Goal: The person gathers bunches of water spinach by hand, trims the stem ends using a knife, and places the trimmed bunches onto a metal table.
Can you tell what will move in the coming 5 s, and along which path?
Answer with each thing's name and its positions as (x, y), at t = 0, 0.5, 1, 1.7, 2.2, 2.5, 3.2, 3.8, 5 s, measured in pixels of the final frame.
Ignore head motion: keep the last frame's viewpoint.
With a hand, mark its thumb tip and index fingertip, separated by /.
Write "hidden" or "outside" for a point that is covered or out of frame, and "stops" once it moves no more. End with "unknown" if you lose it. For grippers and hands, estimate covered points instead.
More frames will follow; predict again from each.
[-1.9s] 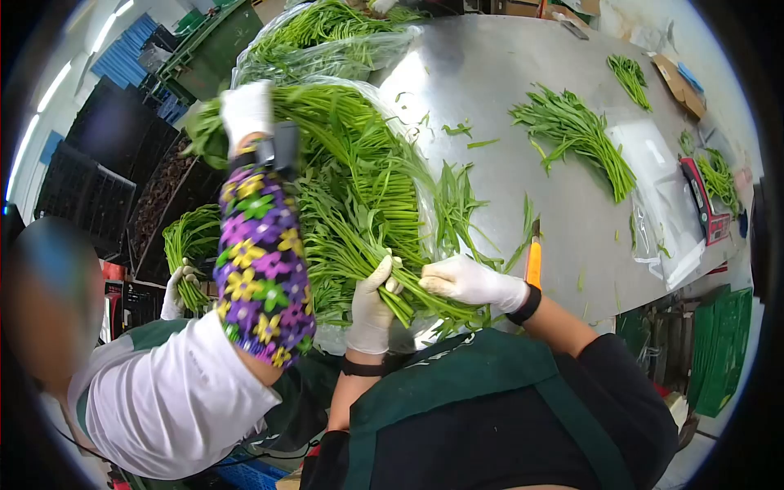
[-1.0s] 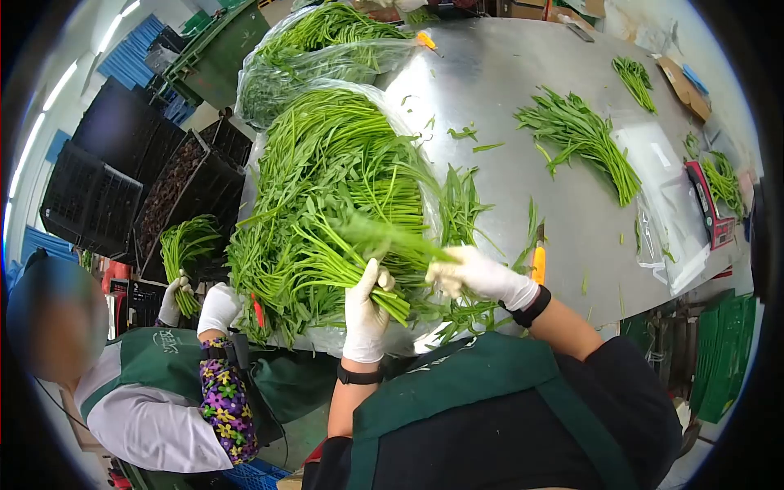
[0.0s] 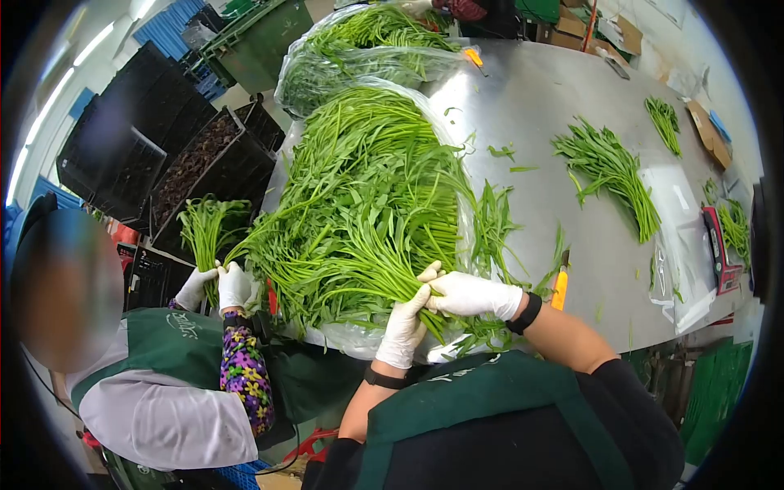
bunch of sorted water spinach: (380, 272) (378, 279) (382, 277) (381, 280) (370, 282) (367, 280) (374, 277) (377, 279) (406, 250)
left hand: (426, 287)/(434, 270) (424, 288)/(429, 285) (422, 291)/(427, 287) (428, 295)/(437, 290) (421, 298)/(426, 290) (426, 301)/(427, 291) (425, 294)/(426, 287) (425, 296)/(419, 281) (451, 248)/(454, 250)
right hand: (430, 302)/(433, 304) (467, 319)/(468, 329) (536, 119)/(530, 84) (443, 288)/(444, 287) (412, 278)/(411, 269) (396, 265)/(402, 260) (445, 270)/(450, 273) (420, 297)/(424, 295) (478, 239)/(452, 241)

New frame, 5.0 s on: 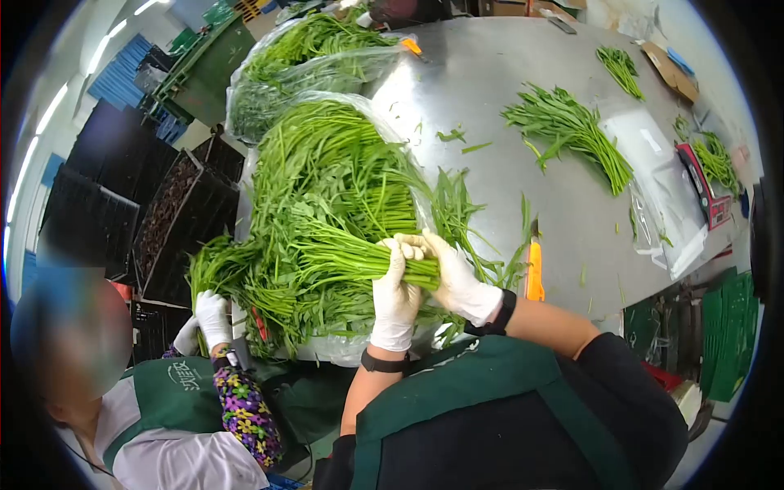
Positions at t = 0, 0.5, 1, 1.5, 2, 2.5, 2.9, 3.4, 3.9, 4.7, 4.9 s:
bunch of sorted water spinach: (355, 257) (359, 263) (309, 330) (321, 321) (328, 314) (337, 314) (324, 318) (329, 324) (325, 319) (313, 324) (313, 331)
handful of loose water spinach leaves: hidden hidden (386, 181) (418, 162) (459, 160) (475, 161) stops
large leafy bunch of water spinach: hidden hidden hidden hidden hidden hidden hidden (323, 134) (323, 134) (291, 142) (288, 141)
left hand: (395, 247)/(400, 249) (444, 302)/(448, 295) (404, 319)/(398, 323) (370, 308)/(374, 317) (375, 306)/(379, 312) (379, 306)/(383, 313) (213, 207)/(211, 190) (382, 311)/(385, 318) (379, 309)/(382, 314) (366, 311)/(373, 318) (368, 318)/(373, 322)
right hand: (427, 231)/(401, 238) (394, 301)/(387, 284) (372, 231)/(390, 219) (449, 191)/(455, 187) (419, 233)/(410, 207) (474, 200)/(472, 191) (377, 221)/(371, 196) (374, 215)/(367, 184) (366, 149)/(366, 136) (338, 149)/(338, 140) (334, 145)/(338, 140)

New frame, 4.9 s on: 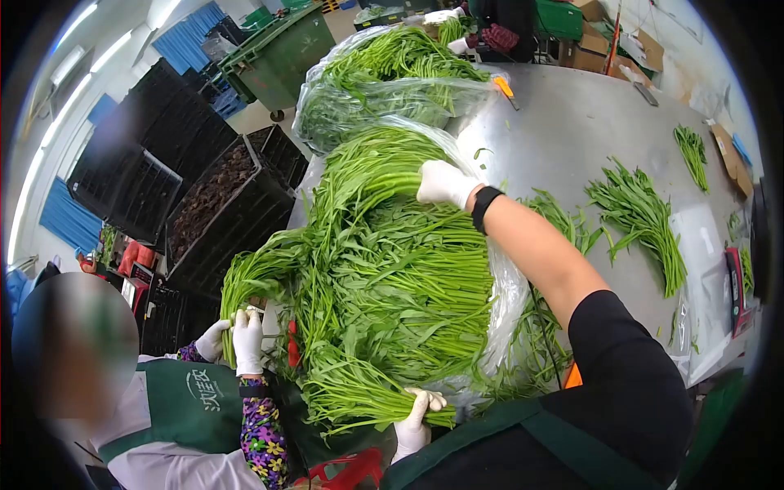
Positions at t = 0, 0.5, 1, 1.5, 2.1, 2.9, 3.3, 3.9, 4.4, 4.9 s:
bunch of sorted water spinach: (365, 396) (364, 406) (369, 413) (361, 408) (384, 412) (388, 404) (371, 407) (383, 409) (369, 410) (378, 414)
large leafy bunch of water spinach: (371, 175) (346, 138) (358, 194) (381, 289) (407, 334) (414, 342) stops
left hand: (425, 395)/(428, 400) (427, 406)/(430, 410) (431, 413)/(434, 415) (418, 402)/(421, 406) (426, 405)/(428, 409) (432, 396)/(433, 382) (405, 400)/(406, 386) (428, 409)/(422, 396) (397, 404)/(398, 393) (411, 409)/(411, 404)
right hand: (422, 193)/(427, 187) (426, 143)/(426, 148) (437, 218)/(432, 230) (487, 343)/(463, 350) (453, 373)/(464, 365) (445, 398)/(445, 401) (512, 389)/(519, 384) (413, 401)/(417, 396) (531, 386)/(536, 381) (479, 371)/(485, 366)

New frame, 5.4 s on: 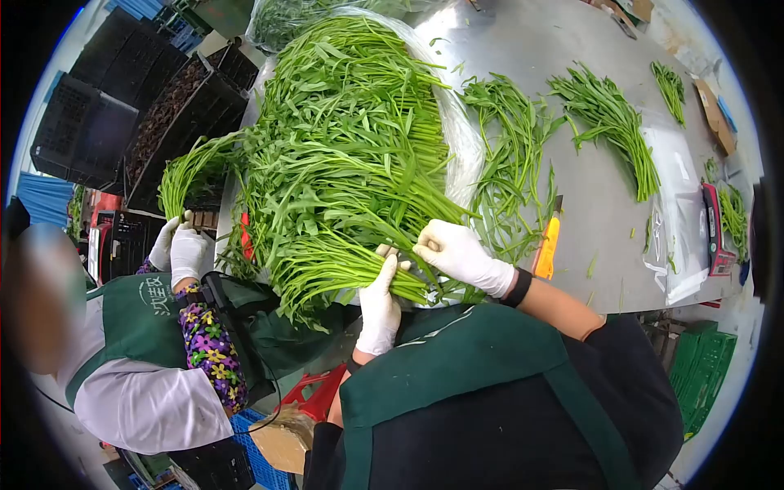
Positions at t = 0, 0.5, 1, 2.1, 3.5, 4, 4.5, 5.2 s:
bunch of sorted water spinach: (341, 267) (342, 267) (341, 263) (344, 271) (308, 234) (317, 233) (319, 229) (314, 233)
left hand: (392, 259)/(385, 245) (387, 252)/(388, 246) (381, 254)/(379, 241) (387, 271)/(387, 250) (353, 218)/(348, 212) (356, 221)/(358, 213) (359, 224)/(353, 215) (343, 218)/(344, 213)
right hand: (417, 250)/(425, 245) (427, 258)/(435, 257) (495, 208)/(501, 192) (427, 295)/(430, 288) (426, 236)/(423, 222) (379, 227)/(381, 205) (376, 213)/(382, 208) (438, 189)/(430, 204)

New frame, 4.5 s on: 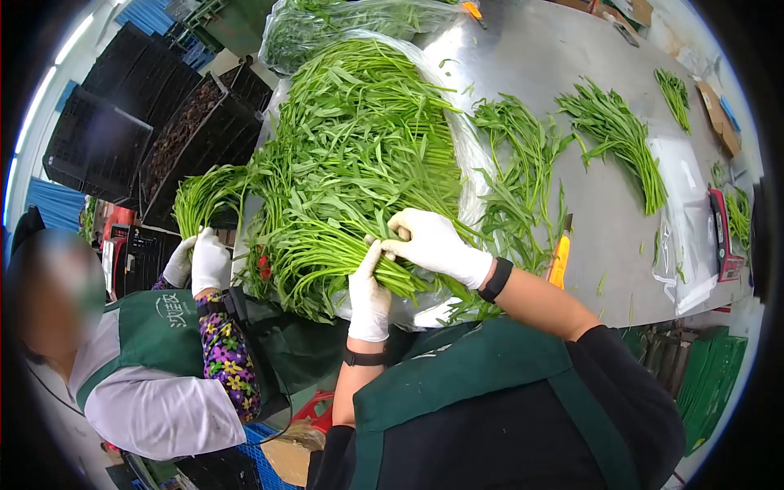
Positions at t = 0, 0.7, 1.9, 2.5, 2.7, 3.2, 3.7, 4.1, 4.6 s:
bunch of sorted water spinach: (337, 252) (332, 256) (343, 277) (341, 285) (331, 293) (334, 281) (339, 284) (321, 292) (336, 278)
left hand: (375, 248)/(369, 238) (360, 243)/(361, 237) (393, 278)/(397, 265) (386, 288)/(384, 275) (373, 293)/(373, 279) (377, 273)/(378, 276) (379, 284)/(372, 269) (360, 290)/(350, 274) (370, 272)/(363, 258)
right hand: (392, 238)/(398, 232) (452, 215)/(444, 229) (421, 294)/(417, 281) (415, 255)/(416, 248) (403, 245)/(403, 231) (414, 289)/(420, 282) (441, 301)/(447, 297) (418, 244)/(415, 236) (401, 274)/(404, 262)

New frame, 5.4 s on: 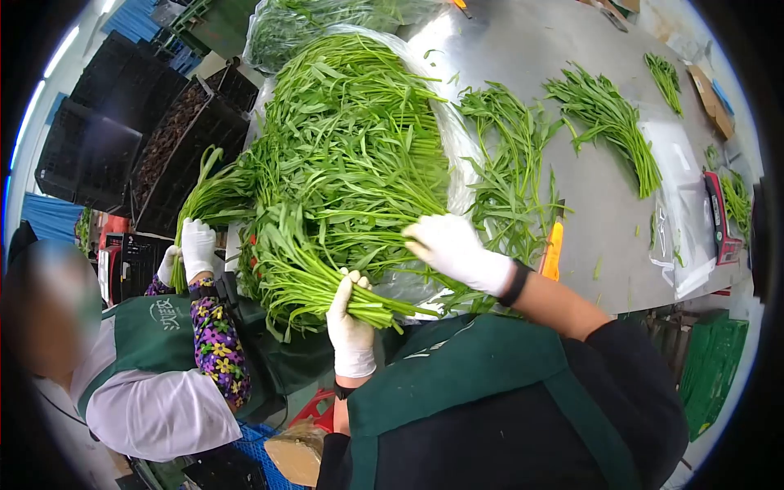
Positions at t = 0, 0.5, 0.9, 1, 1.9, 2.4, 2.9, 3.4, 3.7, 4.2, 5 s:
bunch of sorted water spinach: (312, 284) (311, 295) (312, 298) (311, 299) (323, 287) (324, 288) (312, 291) (306, 290) (297, 296) (317, 293) (305, 293)
left hand: (344, 283)/(343, 270) (342, 288)/(341, 276) (342, 295)/(340, 282) (343, 295)/(340, 282) (361, 276)/(360, 270) (362, 279)/(358, 272) (343, 281)/(345, 273) (334, 292)/(336, 279) (321, 306)/(315, 287) (344, 289)/(343, 271) (334, 301)/(328, 278)
right hand: (411, 245)/(417, 240) (400, 232)/(402, 243) (407, 257)/(406, 247) (406, 257)/(404, 245) (395, 287)/(375, 275) (394, 289)/(381, 279) (414, 281)/(412, 273) (405, 309)/(394, 278) (397, 276)/(402, 273) (387, 306)/(399, 302) (434, 220)/(438, 207)

